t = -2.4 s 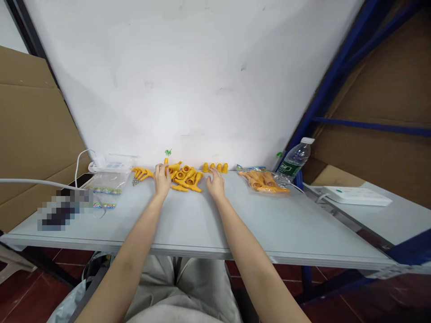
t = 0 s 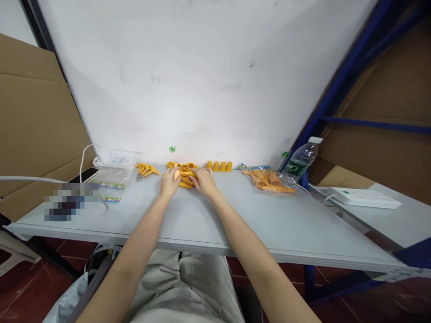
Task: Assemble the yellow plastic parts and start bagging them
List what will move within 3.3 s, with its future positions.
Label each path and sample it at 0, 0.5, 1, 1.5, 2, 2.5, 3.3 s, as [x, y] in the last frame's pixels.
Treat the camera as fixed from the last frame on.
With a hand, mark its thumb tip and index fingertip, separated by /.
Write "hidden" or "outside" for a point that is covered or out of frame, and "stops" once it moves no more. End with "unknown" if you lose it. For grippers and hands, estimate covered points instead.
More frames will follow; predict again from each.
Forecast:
yellow plastic cap: hidden hidden hidden hidden hidden [216, 168] [221, 176]
right hand: [192, 176]/[190, 170] [194, 176]/[191, 173] [194, 176]/[192, 173] [194, 177]/[190, 175] [196, 176]/[192, 171] [212, 168]/[211, 164] [218, 179]/[220, 175]

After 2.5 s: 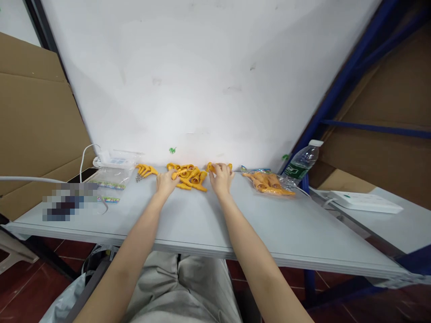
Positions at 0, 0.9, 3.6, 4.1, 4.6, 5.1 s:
yellow plastic T-handle: [176, 173] hidden [157, 169] stops
yellow plastic cap: [215, 170] [221, 178] [210, 171] [210, 171] [210, 171] hidden
right hand: [212, 170]/[211, 166] [217, 180]/[220, 177] [212, 182]/[209, 182] [212, 182]/[210, 181] [207, 183]/[199, 178] [207, 181]/[200, 180]

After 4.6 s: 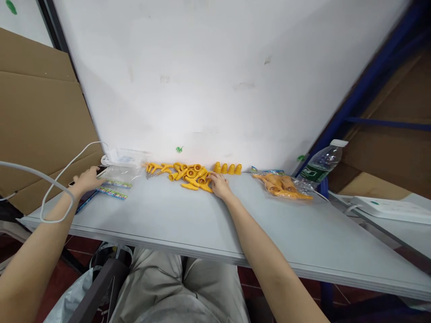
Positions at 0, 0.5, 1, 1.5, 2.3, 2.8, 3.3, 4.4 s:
yellow plastic T-handle: hidden [183, 168] [187, 179] [186, 180] [186, 179] [188, 182] [179, 180] [168, 168]
yellow plastic cap: hidden hidden hidden hidden hidden [205, 173] [233, 176] [224, 174]
right hand: [215, 184]/[206, 178] [214, 182]/[208, 181] [198, 180]/[191, 178] [198, 180]/[195, 181] [199, 180]/[194, 178] [208, 175]/[201, 173] [230, 177]/[232, 175] [221, 181]/[221, 177]

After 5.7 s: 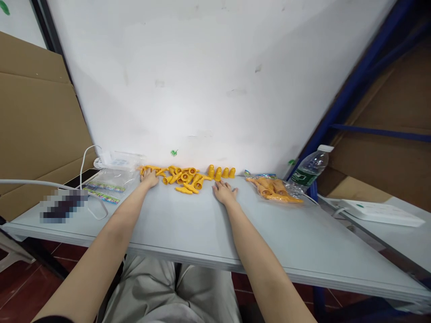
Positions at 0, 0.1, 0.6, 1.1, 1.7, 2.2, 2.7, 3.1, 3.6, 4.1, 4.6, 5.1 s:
yellow plastic T-handle: hidden hidden hidden hidden hidden [173, 176] [180, 178] [182, 179] [181, 181] stops
yellow plastic T-handle: [199, 179] [199, 179] [199, 179] [196, 180] [197, 179] [196, 161] hidden hidden hidden hidden hidden hidden
yellow plastic cap: hidden hidden hidden hidden [206, 182] [204, 173] hidden hidden hidden hidden hidden hidden
left hand: [157, 177]/[156, 172] [157, 176]/[157, 171] [168, 170]/[170, 167] [163, 176]/[165, 172] [165, 178]/[169, 174] [175, 178]/[176, 167] [177, 179]/[180, 172] [179, 181]/[183, 175] [181, 184]/[183, 177] [179, 183]/[183, 176] [179, 186]/[181, 179] [185, 185]/[180, 180]
right hand: [215, 186]/[216, 182] [215, 186]/[216, 183] [207, 183]/[205, 177] [200, 185]/[200, 186] [207, 186]/[207, 185] [203, 177]/[204, 167] [194, 181]/[189, 173] [193, 181]/[191, 178] [195, 181]/[194, 181] [193, 183]/[190, 177] [190, 184]/[191, 184] [192, 182]/[192, 182]

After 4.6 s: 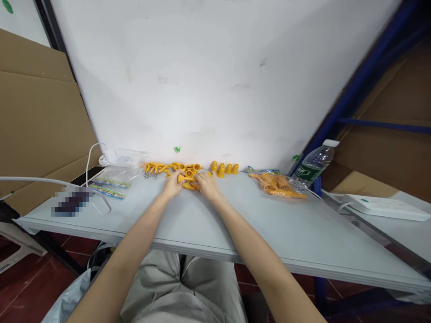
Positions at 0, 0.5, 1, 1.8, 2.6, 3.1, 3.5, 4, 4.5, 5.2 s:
yellow plastic T-handle: [184, 179] [184, 179] [185, 178] [169, 168] [158, 157] [159, 161] [157, 166] stops
yellow plastic T-handle: hidden hidden hidden [201, 185] [201, 185] [201, 185] [201, 187] [197, 183] [188, 178] [184, 179]
left hand: [183, 182]/[185, 176] [189, 181]/[183, 177] [187, 180]/[188, 175] [172, 169]/[170, 163] [161, 157]/[155, 157] [160, 169]/[162, 162] [164, 176]/[165, 166] [179, 169]/[182, 163] [185, 182]/[186, 173] [185, 184]/[185, 176]
right hand: [194, 180]/[194, 180] [195, 178]/[195, 178] [197, 179]/[194, 175] [222, 172]/[223, 170] [228, 180]/[228, 179] [223, 179]/[220, 175] [212, 184]/[203, 179] [210, 180]/[203, 180] [196, 179]/[191, 177] [197, 179]/[193, 178]

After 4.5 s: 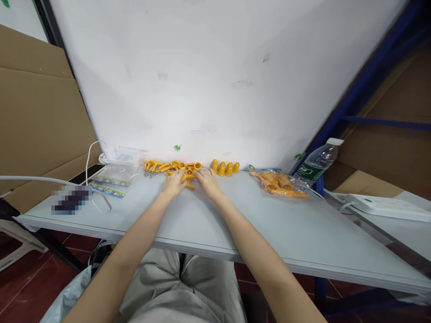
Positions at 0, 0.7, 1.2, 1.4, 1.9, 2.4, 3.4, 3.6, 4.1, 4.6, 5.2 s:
yellow plastic T-handle: [188, 177] [185, 178] [183, 179] [183, 178] [179, 177] [178, 172] hidden hidden [150, 163] stops
yellow plastic cap: hidden hidden hidden hidden hidden [198, 174] [232, 173] [242, 174] [241, 173] [237, 172] [237, 170]
left hand: [185, 180]/[186, 172] [185, 182]/[185, 175] [186, 183]/[184, 179] [186, 182]/[184, 180] [178, 181]/[179, 176] [178, 176]/[179, 171] [154, 163]/[160, 164] [155, 165]/[159, 168] [153, 169]/[159, 166] [155, 169]/[161, 164] [192, 177]/[193, 171]
right hand: [196, 178]/[191, 176] [197, 178]/[193, 176] [198, 176]/[194, 178] [197, 177]/[193, 177] [195, 179]/[191, 176] [200, 176]/[195, 176] [229, 173]/[231, 168] [238, 174]/[241, 171] [239, 177]/[242, 173] [234, 181]/[230, 177] [228, 175]/[225, 174]

